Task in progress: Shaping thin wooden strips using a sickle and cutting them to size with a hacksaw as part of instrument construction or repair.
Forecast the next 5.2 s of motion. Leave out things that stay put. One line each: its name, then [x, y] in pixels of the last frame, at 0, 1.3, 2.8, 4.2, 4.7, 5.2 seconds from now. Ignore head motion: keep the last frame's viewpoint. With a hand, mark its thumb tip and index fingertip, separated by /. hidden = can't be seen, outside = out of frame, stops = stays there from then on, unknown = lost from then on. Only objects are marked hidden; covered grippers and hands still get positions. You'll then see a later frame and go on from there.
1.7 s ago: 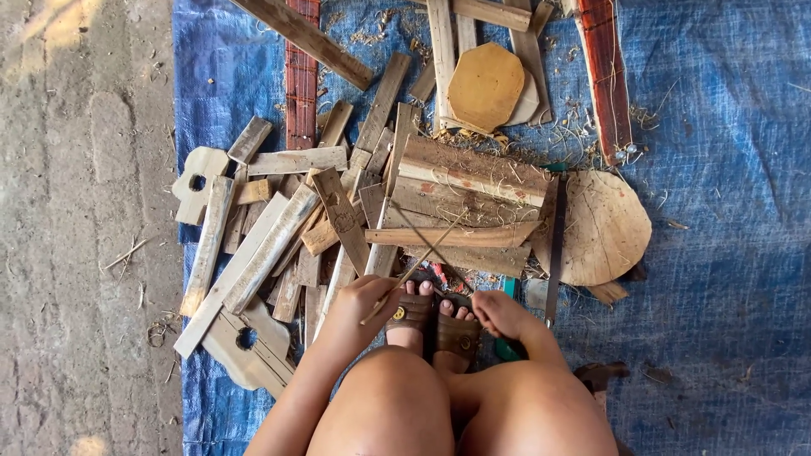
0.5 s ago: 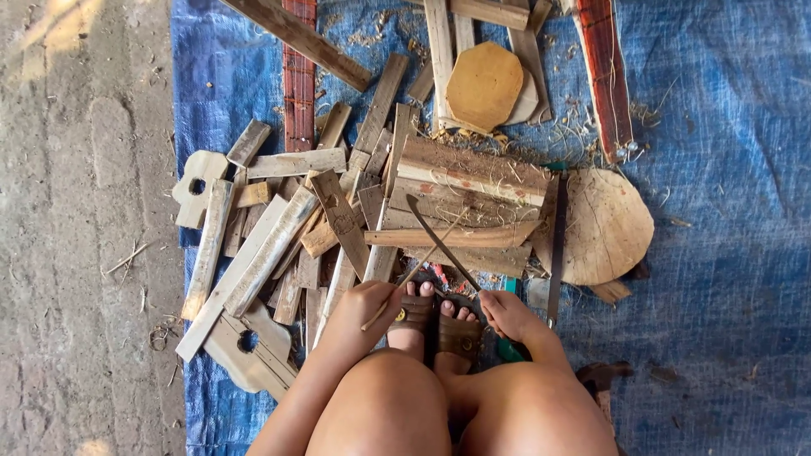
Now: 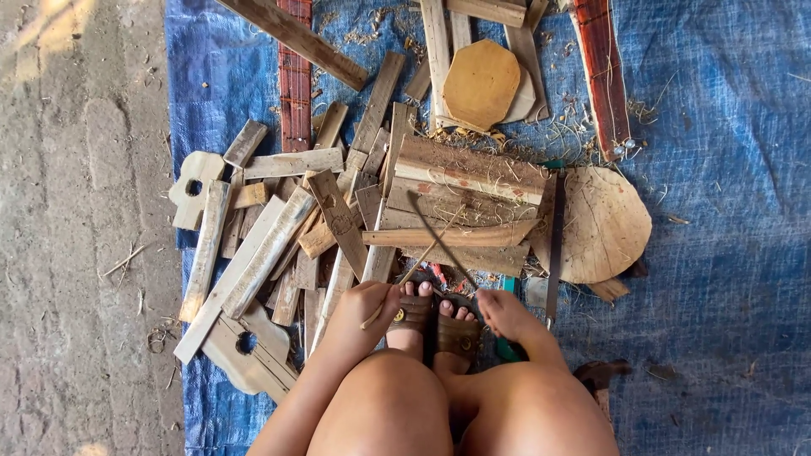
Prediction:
curved metal sickle: [454, 260] [463, 255] [436, 266] [486, 260] stops
long thin wooden stick: [413, 269] [405, 263] [406, 257] [347, 243] [379, 241] [391, 263]
left hand: [397, 291]/[395, 302] [378, 277]/[391, 288] [385, 273]/[385, 266] [235, 266]/[259, 257] [280, 277]/[299, 258] [282, 301]/[287, 291]
right hand: [482, 286]/[488, 320] [486, 282]/[490, 314] [470, 299]/[473, 333] [511, 294]/[513, 317] [501, 289]/[520, 296] [502, 289]/[517, 292]

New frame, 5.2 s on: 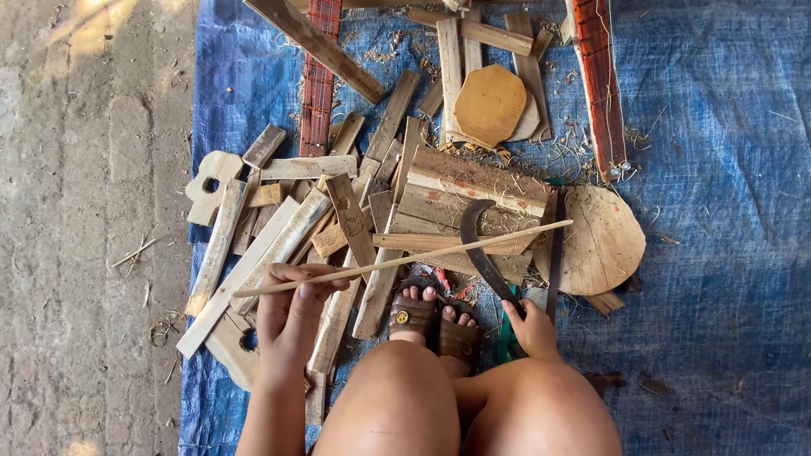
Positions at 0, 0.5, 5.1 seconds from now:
long thin wooden stick: [405, 260] [381, 293] hidden
left hand: [302, 288]/[307, 278] [332, 317]/[315, 314] unknown
right hand: [502, 301]/[517, 306] [545, 301]/[589, 260] outside

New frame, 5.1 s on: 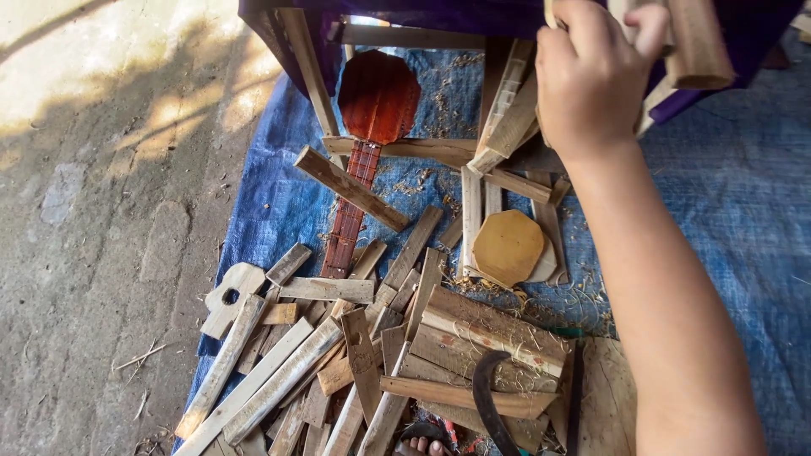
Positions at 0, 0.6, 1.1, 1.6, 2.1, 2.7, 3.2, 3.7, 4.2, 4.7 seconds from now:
curved metal sickle: [492, 415] [492, 415] [492, 415] [492, 415] [510, 430] [502, 412] [528, 396] [524, 372] [563, 362] [544, 368]
short green-sided bamboo strip: [550, 15] [542, 384] [478, 441] [529, 436] [490, 424] [476, 400] [471, 397] [473, 401] [468, 405] [475, 386]
right hand: [559, 21]/[545, 35] [608, 375]/[626, 392] [512, 439]/[515, 442] [514, 441]/[537, 434] [530, 455]/[542, 449] outside outside outside outside outside

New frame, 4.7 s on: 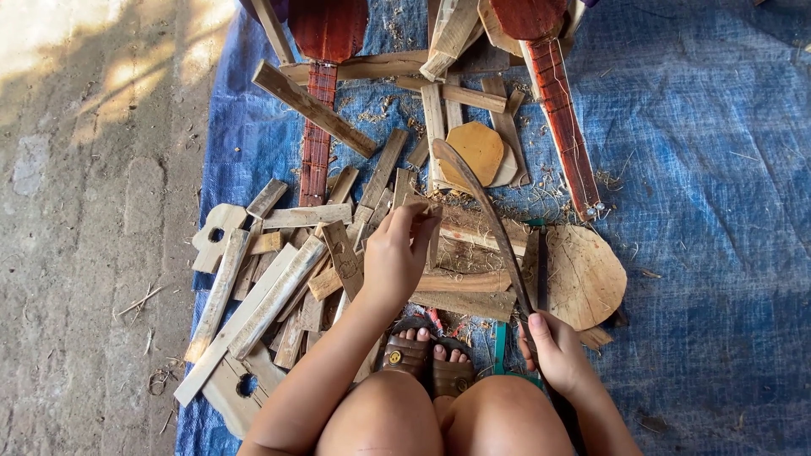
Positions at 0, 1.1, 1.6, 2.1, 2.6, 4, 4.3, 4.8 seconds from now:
curved metal sickle: [503, 241] [475, 240] [492, 238] [490, 235] [488, 235] [502, 253] [501, 249] [500, 242]
short green-sided bamboo strip: [433, 236] [433, 223] [449, 208] [447, 206] [449, 209] [451, 231] [451, 231] [465, 218]
left hand: [434, 218]/[424, 207] [437, 220]/[427, 222] [451, 209]/[442, 212] [450, 211]/[442, 210] [451, 212]/[442, 215] [538, 137]/[504, 94] [441, 207]/[431, 208] [463, 226]/[459, 218]
right hand: [533, 311]/[519, 338] [514, 309]/[507, 343] [525, 305]/[512, 342] [525, 305]/[514, 342] [524, 303]/[514, 337] [537, 310]/[535, 344] stops

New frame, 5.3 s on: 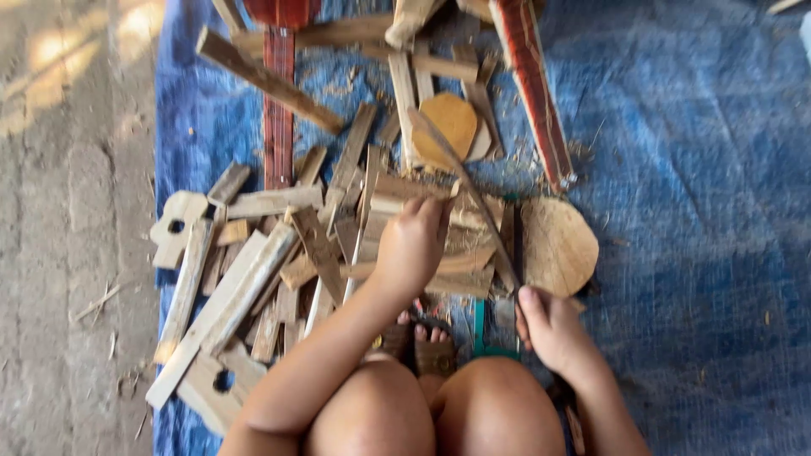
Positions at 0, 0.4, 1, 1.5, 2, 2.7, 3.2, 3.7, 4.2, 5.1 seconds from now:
curved metal sickle: [488, 215] [489, 210] [501, 208] [517, 194] [515, 194] [518, 193] [547, 177] [531, 181] [537, 179] [542, 186]
short green-sided bamboo strip: [452, 195] [455, 189] [465, 179] [466, 183] [482, 165] [480, 173] [505, 186] stops
left hand: [443, 213]/[438, 210] [453, 201]/[447, 202] [462, 193]/[457, 180] [434, 209]/[424, 210] [483, 181]/[476, 170] [455, 186]/[449, 190] [404, 258]/[391, 249] [417, 282]/[404, 268] [414, 284]/[403, 275] [418, 284]/[405, 279]
right hand: [525, 290]/[521, 324] [525, 283]/[520, 330] [531, 281]/[526, 316] [544, 269]/[532, 312] [542, 269]/[529, 306] [549, 264]/[533, 307] [563, 268]/[545, 307] [551, 265]/[534, 304] [552, 260]/[533, 300] [556, 266]/[534, 305]

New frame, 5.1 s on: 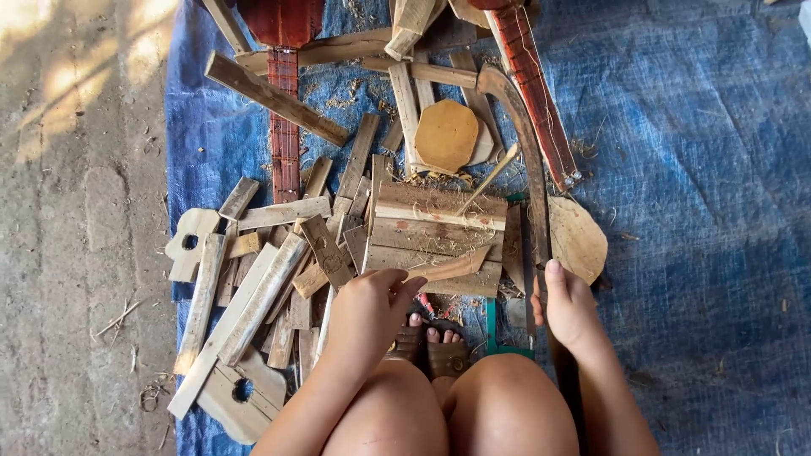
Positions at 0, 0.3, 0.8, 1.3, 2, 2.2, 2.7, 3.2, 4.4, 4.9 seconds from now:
curved metal sickle: [536, 181] [558, 165] [526, 185] [514, 188] [525, 194] [524, 194] [526, 196] [515, 199] [481, 202] [475, 212]
left hand: [416, 285]/[404, 280] [416, 282]/[402, 277] [415, 282]/[402, 278] [413, 282]/[399, 278] [405, 276]/[395, 275] [406, 274]/[397, 270] [550, 81]/[518, 27] [489, 98]/[462, 67] [473, 81]/[476, 78] [486, 109]/[455, 112]
right hand: [554, 260]/[535, 300] [562, 258]/[537, 292] [545, 264]/[525, 301] [537, 262]/[518, 302] [544, 273]/[522, 309] [540, 268]/[519, 305] [542, 278]/[522, 312] [536, 278]/[524, 311] [506, 264]/[502, 300] [498, 268]/[496, 300]

